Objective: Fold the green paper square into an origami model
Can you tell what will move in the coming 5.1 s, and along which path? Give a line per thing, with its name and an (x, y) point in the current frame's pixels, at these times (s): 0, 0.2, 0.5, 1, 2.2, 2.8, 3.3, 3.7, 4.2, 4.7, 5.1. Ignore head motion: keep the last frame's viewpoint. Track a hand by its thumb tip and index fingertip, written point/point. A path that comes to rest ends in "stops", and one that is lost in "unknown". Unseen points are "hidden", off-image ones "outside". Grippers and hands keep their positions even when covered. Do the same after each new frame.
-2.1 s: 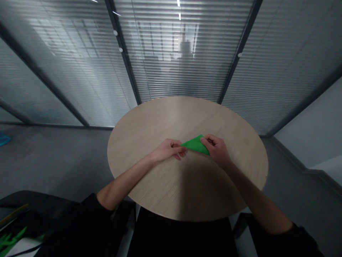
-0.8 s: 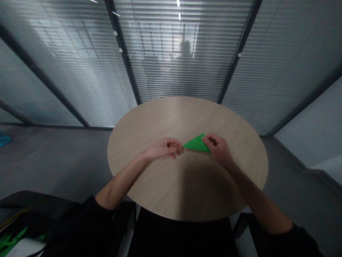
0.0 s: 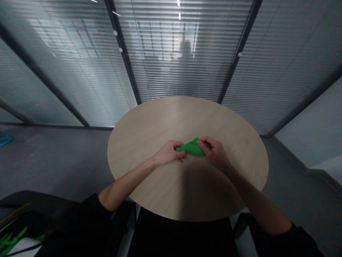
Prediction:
green folded origami paper: (193, 147) (194, 146) (195, 147) (194, 148) (192, 137) (196, 140) (190, 138) (186, 136) (188, 138) (191, 142) (189, 141)
left hand: (187, 155)/(186, 155) (187, 152)/(185, 152) (190, 148)/(186, 153) (191, 148)/(188, 154) (186, 140)/(184, 146) (190, 148)/(186, 152) (184, 145)/(178, 149) (181, 143)/(175, 147) (181, 143)/(175, 148) (184, 149)/(180, 151) (186, 152)/(184, 152)
right hand: (197, 142)/(198, 147) (199, 141)/(201, 147) (198, 141)/(199, 147) (197, 141)/(197, 147) (191, 148)/(191, 151) (188, 149)/(190, 154) (195, 146)/(198, 150) (200, 142)/(203, 145) (205, 136)/(204, 141) (192, 150)/(195, 153) (189, 148)/(191, 151)

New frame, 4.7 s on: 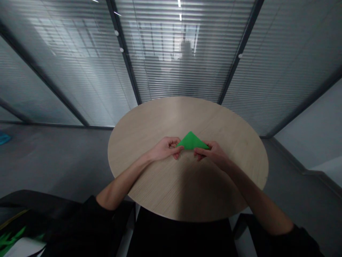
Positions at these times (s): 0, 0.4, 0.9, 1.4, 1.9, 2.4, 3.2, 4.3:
green folded origami paper: (192, 142) (190, 141) (192, 141) (198, 137) (190, 147) (187, 148) (187, 146) (190, 145)
left hand: (185, 149)/(181, 151) (187, 152)/(185, 152) (182, 150)/(181, 152) (178, 143)/(178, 146) (185, 145)/(185, 148) (187, 151)/(185, 141) (182, 142)/(183, 134) (184, 147)/(184, 146)
right hand: (193, 150)/(196, 153) (190, 149)/(192, 151) (192, 147)/(195, 151) (197, 144)/(199, 149) (192, 150)/(194, 151) (192, 148)/(192, 149) (198, 151)/(193, 150) (195, 149)/(194, 148)

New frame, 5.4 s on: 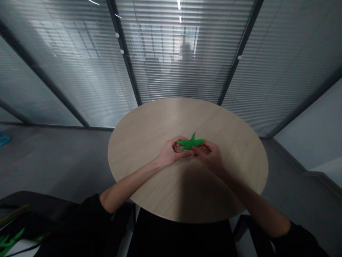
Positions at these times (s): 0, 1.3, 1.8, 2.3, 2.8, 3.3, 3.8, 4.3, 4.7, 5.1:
green folded origami paper: (191, 143) (189, 147) (187, 150) (187, 151) (186, 152) (186, 149) stops
left hand: (194, 155)/(190, 144) (189, 149)/(187, 143) (190, 149)/(188, 150) (189, 148)/(188, 152) (189, 149)/(186, 152) (189, 146)/(185, 150) stops
right hand: (191, 148)/(193, 147) (193, 144)/(193, 149) (190, 146)/(192, 154) (191, 145)/(192, 153) (191, 145)/(191, 154) (186, 154)/(186, 159) (184, 154)/(186, 158) (184, 155)/(185, 161) (184, 155)/(184, 160) (184, 155)/(187, 160)

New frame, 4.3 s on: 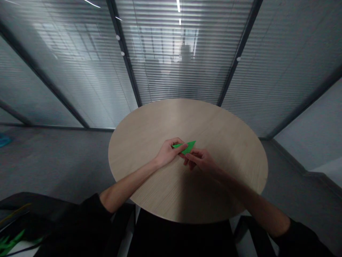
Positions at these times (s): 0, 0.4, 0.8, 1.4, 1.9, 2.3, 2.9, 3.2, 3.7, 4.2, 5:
green folded origami paper: (186, 148) (186, 147) (187, 148) (188, 150) (191, 150) (193, 151) (195, 148) (193, 150) (192, 149) (192, 147) (190, 145)
left hand: (188, 145)/(184, 149) (188, 145)/(184, 149) (189, 146)/(185, 150) (191, 148)/(187, 151) (189, 146)/(186, 149) (190, 147)/(187, 149) (181, 136)/(181, 140) (192, 148)/(190, 156) (190, 146)/(187, 155) (190, 145)/(186, 155) (192, 152)/(189, 159)
right hand: (184, 156)/(185, 161) (184, 156)/(185, 160) (184, 155)/(187, 160) (194, 145)/(194, 151) (195, 145)/(195, 151) (192, 147)/(192, 153) (193, 145)/(195, 153) (190, 148)/(191, 154) (189, 151)/(189, 159) (188, 152)/(191, 160) (192, 148)/(191, 160)

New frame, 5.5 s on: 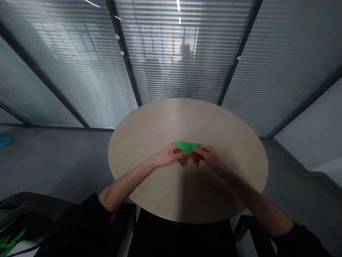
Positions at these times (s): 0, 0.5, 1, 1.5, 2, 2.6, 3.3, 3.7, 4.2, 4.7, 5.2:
green folded origami paper: (188, 147) (186, 145) (188, 145) (189, 145) (194, 144) (188, 148) stops
left hand: (192, 156)/(188, 161) (192, 154)/(186, 160) (191, 152)/(189, 160) (190, 151)/(187, 157) (181, 138)/(178, 144) (189, 151)/(186, 151) (190, 150)/(188, 149) (191, 150)/(188, 149) (192, 151)/(191, 152) (192, 153)/(187, 152) (191, 150)/(188, 150)
right hand: (193, 146)/(194, 157) (206, 136)/(203, 145) (191, 149)/(190, 158) (189, 153)/(192, 161) (193, 150)/(199, 160) (191, 147)/(192, 153) (191, 148)/(193, 150) (191, 149)/(192, 151) (191, 149)/(194, 151) (193, 149)/(193, 149) (190, 149)/(191, 151)

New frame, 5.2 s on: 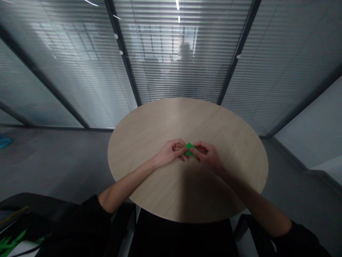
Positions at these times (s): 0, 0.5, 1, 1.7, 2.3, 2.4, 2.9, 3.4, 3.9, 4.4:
left hand: (190, 150)/(187, 150) (189, 148)/(184, 147) (189, 149)/(187, 148) (189, 147)/(188, 149) (189, 149)/(186, 146) (190, 149)/(186, 146) (188, 145)/(188, 150) stops
right hand: (189, 149)/(190, 151) (188, 152)/(189, 151) (189, 150)/(189, 151) (191, 149)/(193, 150) (193, 145)/(191, 151) (191, 146)/(190, 150) (190, 148)/(190, 150) (189, 150)/(191, 149) (187, 152)/(188, 160) (187, 151)/(188, 157)

